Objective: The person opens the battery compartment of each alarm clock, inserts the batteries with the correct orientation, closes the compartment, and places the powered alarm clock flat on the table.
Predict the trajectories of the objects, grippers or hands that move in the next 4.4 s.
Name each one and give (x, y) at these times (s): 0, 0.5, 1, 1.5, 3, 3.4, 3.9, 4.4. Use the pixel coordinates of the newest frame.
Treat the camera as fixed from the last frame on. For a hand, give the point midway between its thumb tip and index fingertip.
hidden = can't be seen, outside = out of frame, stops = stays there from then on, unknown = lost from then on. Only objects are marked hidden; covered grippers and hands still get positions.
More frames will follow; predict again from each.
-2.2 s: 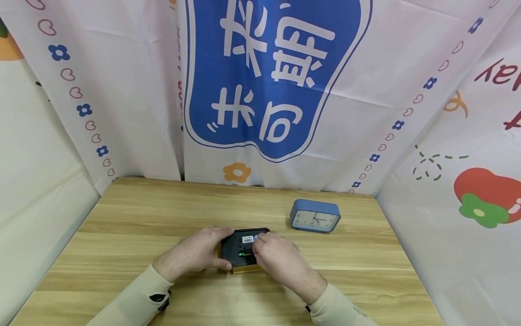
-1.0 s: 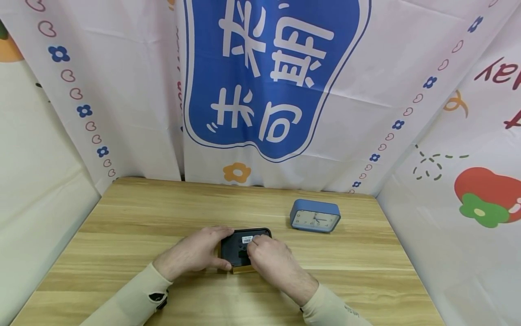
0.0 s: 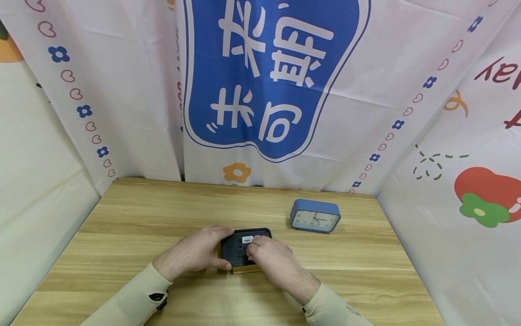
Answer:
yellow alarm clock: (243, 250) (244, 250) (243, 250) (244, 250) (248, 249) (250, 246) (251, 243) (252, 240)
right hand: (242, 257) (243, 259) (242, 260) (242, 261) (257, 230) stops

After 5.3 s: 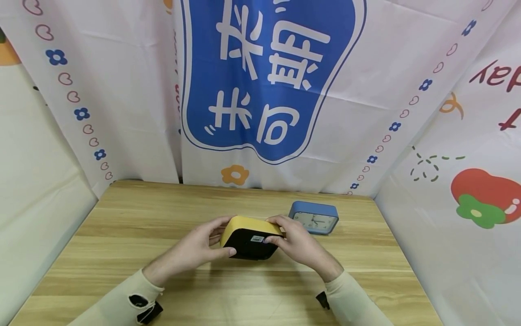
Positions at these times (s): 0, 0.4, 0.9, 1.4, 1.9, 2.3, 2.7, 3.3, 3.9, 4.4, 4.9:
yellow alarm clock: (251, 238) (250, 235) (248, 226) (247, 219) (248, 216) (249, 218) (252, 217) (255, 217) (250, 221) (247, 219) (243, 217)
left hand: (229, 232) (228, 232) (226, 231) (226, 229) (232, 231) (233, 234) (234, 239) (232, 233) (222, 224) (210, 221) (206, 219)
right hand: (258, 231) (257, 229) (262, 218) (264, 214) (260, 216) (258, 219) (263, 215) (263, 209) (252, 209) (245, 207) (235, 208)

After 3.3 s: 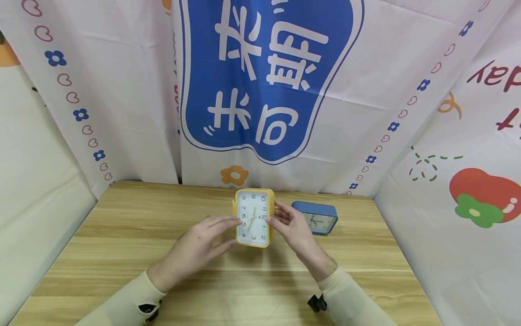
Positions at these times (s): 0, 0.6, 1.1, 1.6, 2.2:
yellow alarm clock: (254, 217) (249, 221) (246, 219) (242, 217) hidden
left hand: (231, 233) (221, 224) (209, 221) (205, 220) unknown
right hand: (263, 209) (251, 209) (244, 207) (234, 209) unknown

